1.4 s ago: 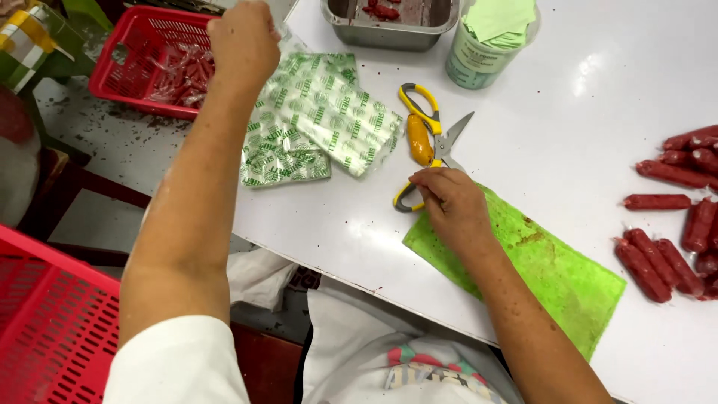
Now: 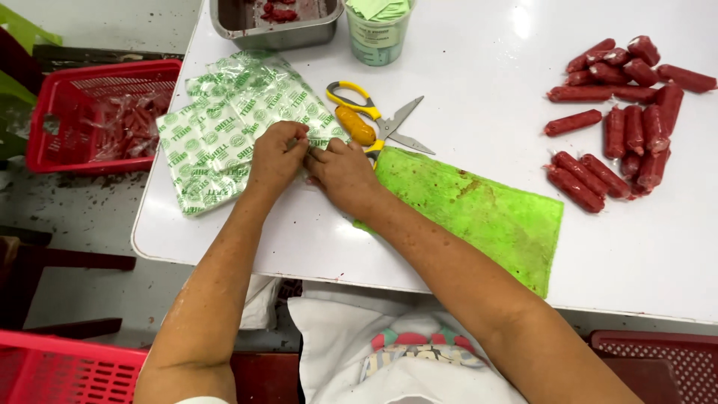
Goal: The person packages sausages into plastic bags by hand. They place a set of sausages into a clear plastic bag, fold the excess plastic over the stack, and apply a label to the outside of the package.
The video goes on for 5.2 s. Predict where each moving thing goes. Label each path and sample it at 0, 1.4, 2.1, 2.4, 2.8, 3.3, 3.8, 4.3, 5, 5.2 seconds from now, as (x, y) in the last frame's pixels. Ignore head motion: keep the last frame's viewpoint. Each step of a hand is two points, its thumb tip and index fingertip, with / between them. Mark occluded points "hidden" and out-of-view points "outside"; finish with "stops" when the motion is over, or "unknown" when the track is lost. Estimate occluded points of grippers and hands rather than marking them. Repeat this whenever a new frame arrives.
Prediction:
clear plastic bag: hidden (651, 264) (663, 233) (671, 237) (675, 232) (670, 233) (677, 235) (672, 232) (680, 234) (672, 232)
red sausage: (576, 189) (576, 189) (570, 178) (566, 163) (527, 229) stops
red sausage: (581, 173) (581, 173) (589, 170) (607, 166) (607, 166) (547, 191) (547, 217) stops
red sausage: (573, 122) (573, 122) (573, 122) (573, 122) (573, 122) (573, 122) (584, 119) (546, 193) (538, 211) (538, 211)
left hand: (306, 141)/(306, 141) (626, 268)/(607, 280) (601, 192)/(581, 166) (563, 181)/(576, 154) (557, 182)/(587, 177) (548, 200)/(533, 197) (594, 116)/(584, 114) (544, 207)/(562, 170) (574, 106)/(582, 102) (564, 129)/(570, 114)
right hand: (309, 177)/(309, 162) (609, 295)/(628, 282) (612, 267)/(625, 257) (626, 259)/(625, 259) (637, 263)/(620, 260) (640, 274)/(622, 253) (637, 269)/(616, 260) (635, 271)/(615, 262) (642, 265)/(623, 258) (641, 266)/(622, 258)

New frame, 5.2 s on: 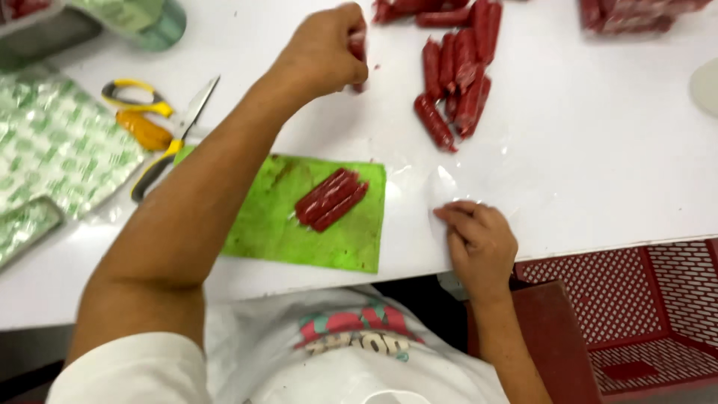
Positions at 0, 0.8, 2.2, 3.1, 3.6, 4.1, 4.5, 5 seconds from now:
clear plastic bag: (477, 180) (494, 183) (338, 229) (298, 225) stops
red sausage: (340, 206) (297, 248) hidden (322, 239) (313, 240) (322, 232) stops
red sausage: (331, 199) (280, 241) hidden (309, 231) (299, 233) (307, 225) stops
red sausage: (320, 192) (277, 229) hidden (299, 213) (287, 200) (294, 201) stops
red sausage: (358, 54) (274, 216) hidden (290, 206) (277, 193) stops
red sausage: outside outside outside outside outside outside outside (293, 317)
left hand: (356, 87)/(356, 68) (279, 261)/(288, 187) (290, 302)/(297, 227) (310, 254)/(307, 231) (284, 253)/(298, 210) (256, 283)/(280, 238) (171, 267)/(179, 267) (281, 337)/(312, 286)
right hand: (455, 222)/(435, 219) (481, 245)/(471, 195) (311, 279)/(273, 238) (326, 204)/(327, 189) (313, 218)/(306, 195) (387, 150)/(381, 135) (505, 10)/outside (355, 304)/(351, 284)

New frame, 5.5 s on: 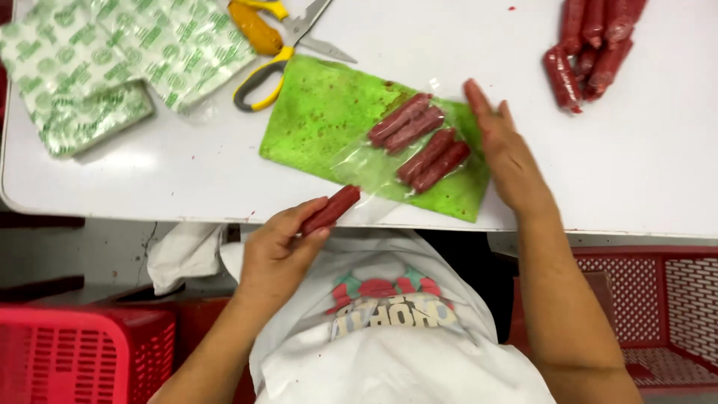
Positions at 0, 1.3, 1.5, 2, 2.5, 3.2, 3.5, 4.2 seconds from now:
clear plastic bag: (404, 151) (434, 136) (444, 126) (415, 151) (411, 144) (420, 144) (402, 137) (395, 141)
red sausage: (441, 166) (441, 166) (481, 137) (455, 136) (451, 133) (443, 155) (432, 161) (408, 175)
red sausage: (426, 157) (426, 157) (467, 128) (439, 134) (437, 129) (431, 147) (424, 151) (408, 160)
red sausage: (414, 130) (414, 130) (437, 108) (406, 131) (403, 127) (409, 124) (414, 115) (407, 127)
red sausage: (399, 119) (399, 119) (426, 99) (389, 131) (387, 123) (397, 107) (407, 101) (409, 110)
red sausage: (331, 210) (465, 111) (459, 116) (423, 134) (422, 126) (427, 131) (429, 122) (408, 141)
left hand: (324, 232)/(319, 200) (381, 175)/(359, 178) (402, 163)/(393, 125) (372, 201)/(362, 202) (357, 197)/(355, 183) (425, 162)/(423, 131) (363, 142)/(358, 106) (380, 149)/(333, 82)
right hand: (493, 135)/(470, 83) (544, 126)/(597, 41) (399, 203)/(408, 133) (388, 184)/(378, 160) (421, 178)/(409, 153) (397, 216)/(399, 208) (393, 161)/(386, 147) (385, 191)/(393, 114)

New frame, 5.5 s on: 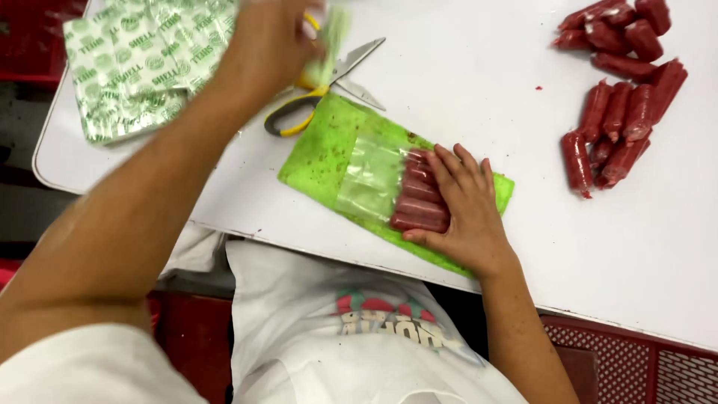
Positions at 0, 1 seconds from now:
clear plastic bag: (395, 185) (416, 192)
red sausage: (421, 209) (444, 213)
red sausage: (424, 175) (444, 176)
red sausage: (423, 192) (445, 195)
light green paper label: (333, 43) (424, 192)
left hand: (311, 45)/(302, 36) (394, 184)/(397, 184)
right hand: (404, 238)/(427, 156) (411, 218)/(418, 159)

